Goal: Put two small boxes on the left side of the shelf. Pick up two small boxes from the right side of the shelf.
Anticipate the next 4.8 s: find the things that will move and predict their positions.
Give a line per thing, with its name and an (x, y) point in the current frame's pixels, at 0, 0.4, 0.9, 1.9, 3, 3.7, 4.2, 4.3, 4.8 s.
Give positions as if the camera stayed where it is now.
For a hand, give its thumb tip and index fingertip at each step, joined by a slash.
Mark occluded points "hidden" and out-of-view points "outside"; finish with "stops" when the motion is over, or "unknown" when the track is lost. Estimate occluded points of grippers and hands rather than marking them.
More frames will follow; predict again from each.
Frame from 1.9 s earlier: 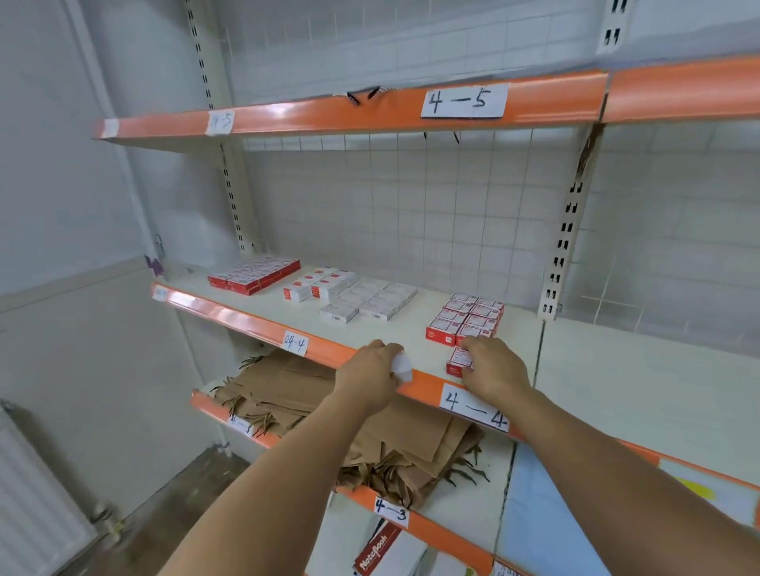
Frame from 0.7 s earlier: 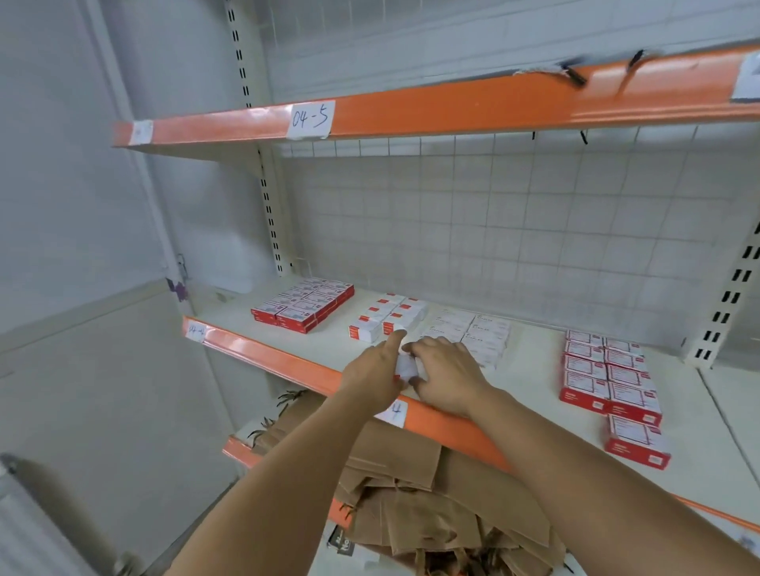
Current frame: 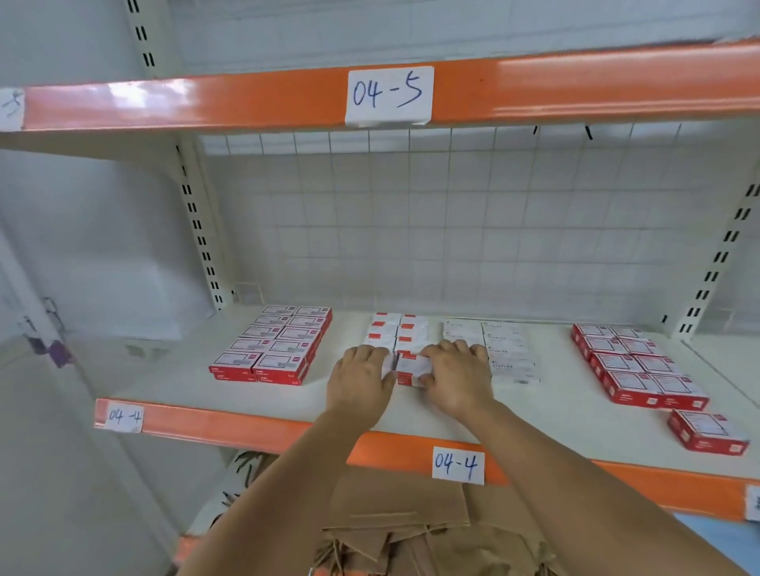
small white box with orange mark: (412, 368) (404, 369) (415, 371) (440, 376) (440, 376) hidden hidden hidden hidden
small red box with white top: (708, 432) (708, 432) (708, 432) (669, 421) (674, 412) stops
left hand: (393, 362)/(385, 339) (380, 370)/(385, 345) (421, 360)/(417, 337) (676, 430)/(673, 401) outside outside outside outside outside
right hand: (418, 367)/(419, 344) (416, 363)/(414, 344) (541, 371)/(537, 357) (708, 442)/(666, 414) outside outside outside outside outside

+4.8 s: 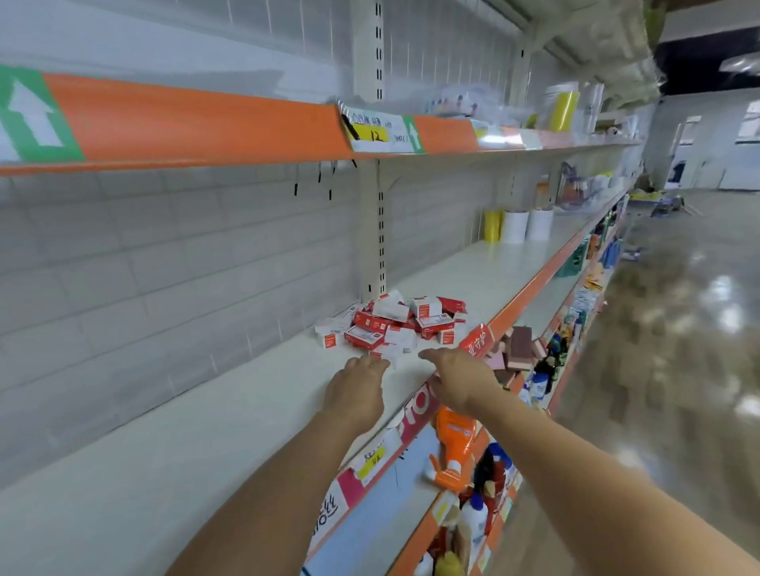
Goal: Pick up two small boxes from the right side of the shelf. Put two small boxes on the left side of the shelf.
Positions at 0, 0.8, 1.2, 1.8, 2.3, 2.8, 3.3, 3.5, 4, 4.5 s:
small white box with orange mark: (386, 353) (385, 363) (384, 368) (328, 404) (207, 552) hidden hidden hidden hidden hidden
small white box with orange mark: (401, 338) (395, 335) (394, 353) (361, 378) (266, 480) outside hidden hidden hidden hidden
left hand: (378, 381)/(388, 351) (392, 359)/(391, 336) (391, 375)/(376, 350) (333, 411)/(314, 393) (214, 558)/(177, 540) unknown
right hand: (431, 372)/(418, 345) (401, 341)/(398, 320) (395, 356)/(393, 337) (366, 376)/(349, 362) (278, 476)/(249, 469) outside unknown

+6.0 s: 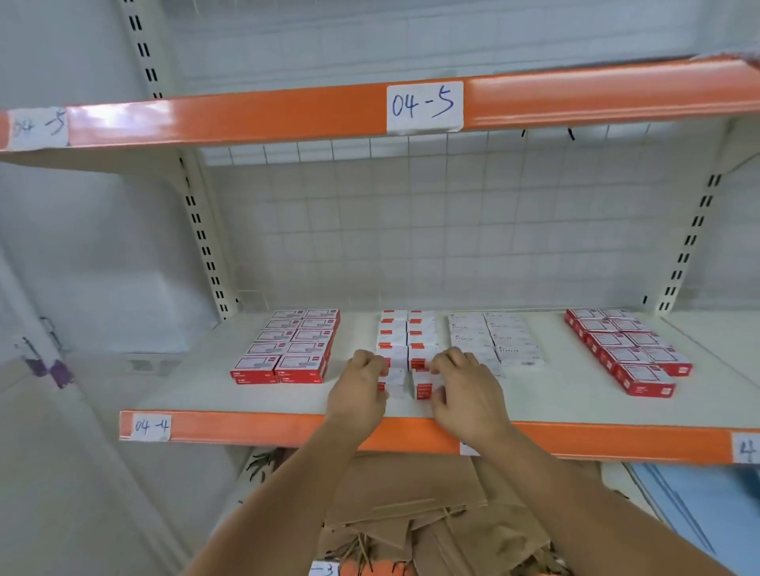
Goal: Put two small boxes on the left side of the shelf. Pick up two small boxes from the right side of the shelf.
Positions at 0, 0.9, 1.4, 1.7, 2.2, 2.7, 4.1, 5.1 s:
left hand: (379, 385)/(385, 364) (378, 377)/(389, 356) (472, 373)/(462, 359) (648, 419)/(619, 395) outside outside outside outside
right hand: (437, 389)/(430, 372) (425, 391)/(416, 368) (515, 382)/(519, 358) (712, 440)/(713, 411) outside outside outside outside

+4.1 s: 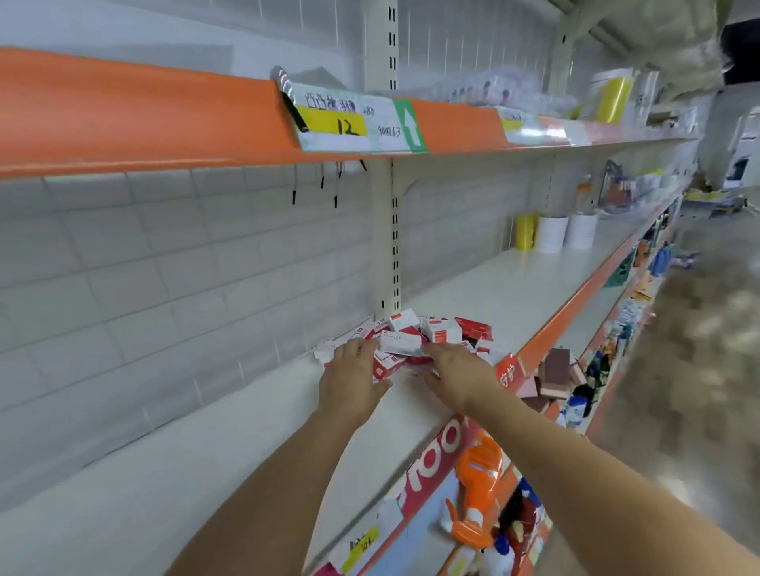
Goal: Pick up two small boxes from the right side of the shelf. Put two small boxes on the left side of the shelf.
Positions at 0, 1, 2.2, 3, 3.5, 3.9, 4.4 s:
small plain white box: (400, 343) (381, 350) hidden hidden hidden hidden hidden
left hand: (391, 374)/(375, 333) (371, 369)/(361, 350) unknown
right hand: (421, 366)/(421, 343) (391, 355)/(382, 330) unknown

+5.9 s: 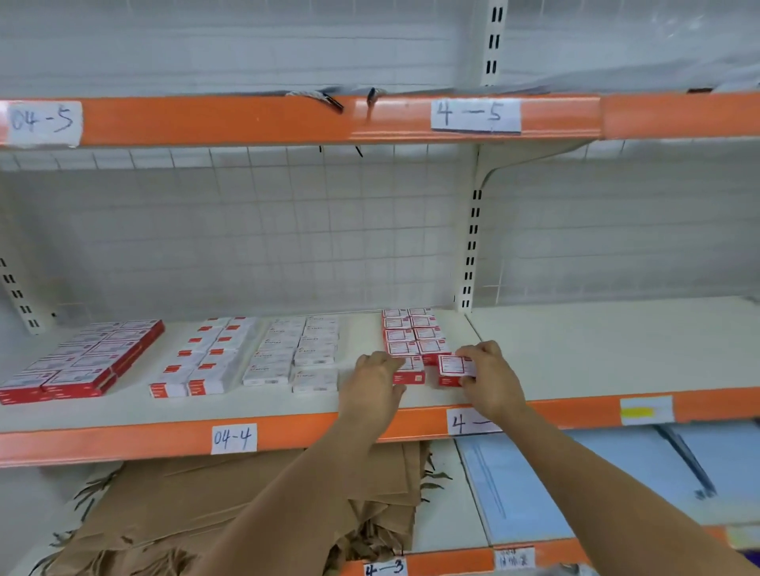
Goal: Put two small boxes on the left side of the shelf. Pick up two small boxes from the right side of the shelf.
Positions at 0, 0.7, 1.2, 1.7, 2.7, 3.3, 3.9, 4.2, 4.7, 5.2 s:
small red box with white top: (455, 369) (431, 366) (440, 367) stops
left hand: (401, 376)/(402, 348) (383, 370)/(384, 357) (263, 380)/(277, 361) (264, 380)/(281, 362) (623, 421)/(597, 402) outside outside outside outside outside
right hand: (466, 376)/(458, 349) (425, 360)/(419, 339) (320, 381)/(309, 381) (319, 386)/(302, 369) (713, 447)/(725, 414) outside outside outside outside outside

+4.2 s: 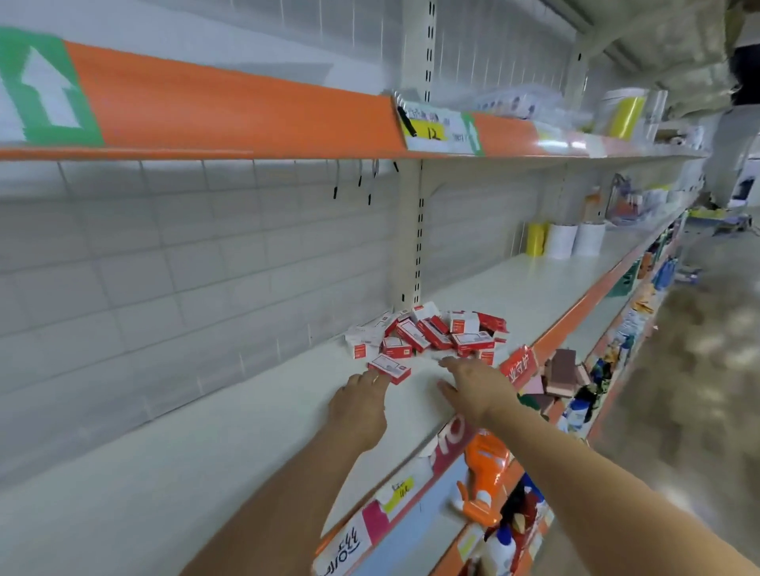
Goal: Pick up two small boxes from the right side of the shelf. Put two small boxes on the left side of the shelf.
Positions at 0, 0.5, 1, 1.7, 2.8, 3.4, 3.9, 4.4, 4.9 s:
flat red box with white label: (389, 368) (400, 371) (382, 374) (333, 401) hidden hidden hidden hidden hidden
flat red box with white label: (412, 335) (411, 329) (400, 332) (362, 370) hidden hidden hidden hidden hidden
left hand: (380, 399)/(388, 364) (403, 373)/(407, 350) (394, 375)/(383, 358) (341, 396)/(330, 382) unknown
right hand: (437, 376)/(439, 356) (418, 339)/(412, 331) (410, 343)/(403, 328) (381, 374)/(358, 357) unknown

